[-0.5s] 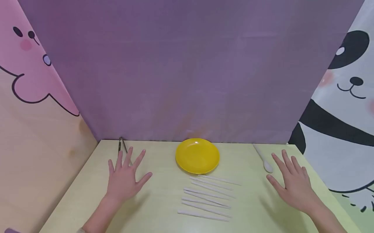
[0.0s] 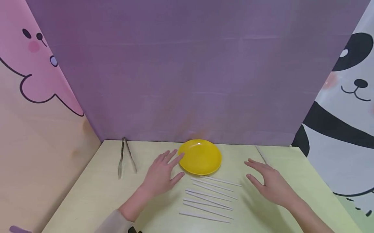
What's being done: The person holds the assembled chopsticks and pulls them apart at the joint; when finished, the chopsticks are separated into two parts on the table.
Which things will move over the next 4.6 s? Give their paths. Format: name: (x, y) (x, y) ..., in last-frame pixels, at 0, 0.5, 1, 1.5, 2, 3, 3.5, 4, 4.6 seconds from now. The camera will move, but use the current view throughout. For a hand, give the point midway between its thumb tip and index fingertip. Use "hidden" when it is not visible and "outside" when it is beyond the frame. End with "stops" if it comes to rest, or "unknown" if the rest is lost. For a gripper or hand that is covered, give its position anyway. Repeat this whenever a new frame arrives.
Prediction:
white chopstick handle half: (210, 178) (210, 178) (210, 177) (210, 178) (208, 172) (194, 176) (196, 180) (179, 170) (156, 176)
white chopstick tip half: (231, 183) (231, 183) (229, 181) (230, 183) (228, 178) (216, 180) (219, 182) (239, 170) (272, 172)
left hand: (192, 162) (221, 173) (219, 178) (223, 177) (219, 172) (206, 179) (206, 183) (191, 173) (170, 175)
right hand: (250, 167) (237, 173) (235, 180) (237, 181) (235, 177) (218, 182) (223, 184) (239, 176) (267, 172)

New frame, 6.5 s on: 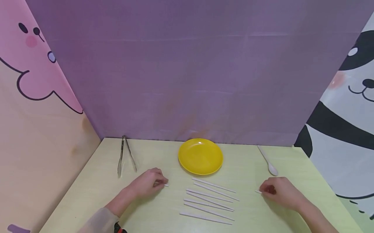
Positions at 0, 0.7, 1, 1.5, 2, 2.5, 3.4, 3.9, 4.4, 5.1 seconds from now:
white chopstick handle half: (202, 181) (202, 181) (202, 181) (203, 182) (204, 182) (207, 176) (205, 172) (206, 175) (209, 183) (208, 178)
white chopstick tip half: (224, 188) (224, 188) (224, 188) (224, 188) (224, 188) (229, 179) (228, 175) (229, 178) (231, 185) (231, 180)
left hand: (174, 181) (203, 175) (211, 177) (217, 180) (215, 181) (219, 175) (220, 173) (220, 176) (221, 182) (221, 178)
right hand: (265, 189) (244, 180) (237, 182) (230, 186) (230, 184) (229, 177) (225, 174) (228, 179) (230, 185) (230, 182)

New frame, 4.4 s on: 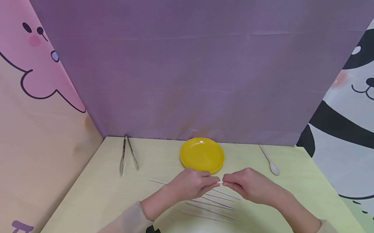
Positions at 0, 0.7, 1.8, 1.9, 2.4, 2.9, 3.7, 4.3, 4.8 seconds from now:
white chopstick handle half: (210, 182) (209, 176) (187, 166) (169, 166) (156, 173) (155, 178) (155, 187) stops
white chopstick tip half: (233, 184) (232, 179) (273, 159) (276, 157) (283, 170) (277, 181) (271, 194) (269, 203) (269, 203)
left hand: (222, 181) (222, 177) (203, 168) (188, 166) (170, 172) (168, 176) (169, 187) (169, 189) (171, 185)

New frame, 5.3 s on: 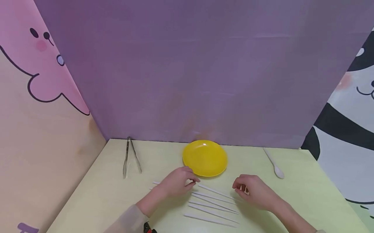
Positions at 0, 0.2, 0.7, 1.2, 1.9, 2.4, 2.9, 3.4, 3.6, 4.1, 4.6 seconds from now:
white chopstick handle half: (207, 188) (207, 188) (208, 188) (206, 178) (204, 177) (204, 174) (205, 176) (207, 175) (209, 182) (209, 181) hidden
white chopstick tip half: (229, 197) (229, 197) (229, 192) (229, 181) (228, 180) (228, 177) (228, 180) (229, 178) (232, 184) (232, 183) hidden
left hand: (203, 181) (213, 183) (216, 185) (215, 179) (213, 179) (212, 178) (212, 180) (217, 177) (219, 181) (220, 181) unknown
right hand: (240, 187) (235, 191) (235, 188) (230, 183) (229, 182) (228, 180) (226, 183) (230, 180) (232, 184) (232, 185) unknown

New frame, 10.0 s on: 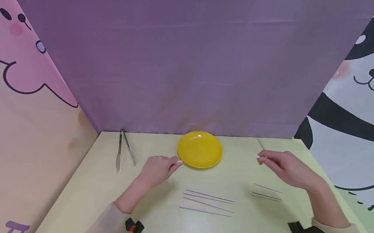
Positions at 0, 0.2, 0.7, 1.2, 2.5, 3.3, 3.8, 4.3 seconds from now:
white chopstick handle half: (173, 162) (162, 166) (152, 179) (156, 186) (157, 176) stops
white chopstick tip half: (268, 160) (278, 160) (278, 181) (271, 202) hidden (269, 198) hidden hidden
white chopstick: (210, 195) (210, 195) (210, 195) (210, 195) (210, 195) (208, 194) (210, 175) (212, 171)
left hand: (185, 164) (173, 168) (166, 177) (167, 184) (200, 184) (205, 189) (208, 175) (209, 172)
right hand: (260, 161) (274, 163) (274, 178) (268, 198) (229, 190) (223, 193) (222, 178) (223, 176)

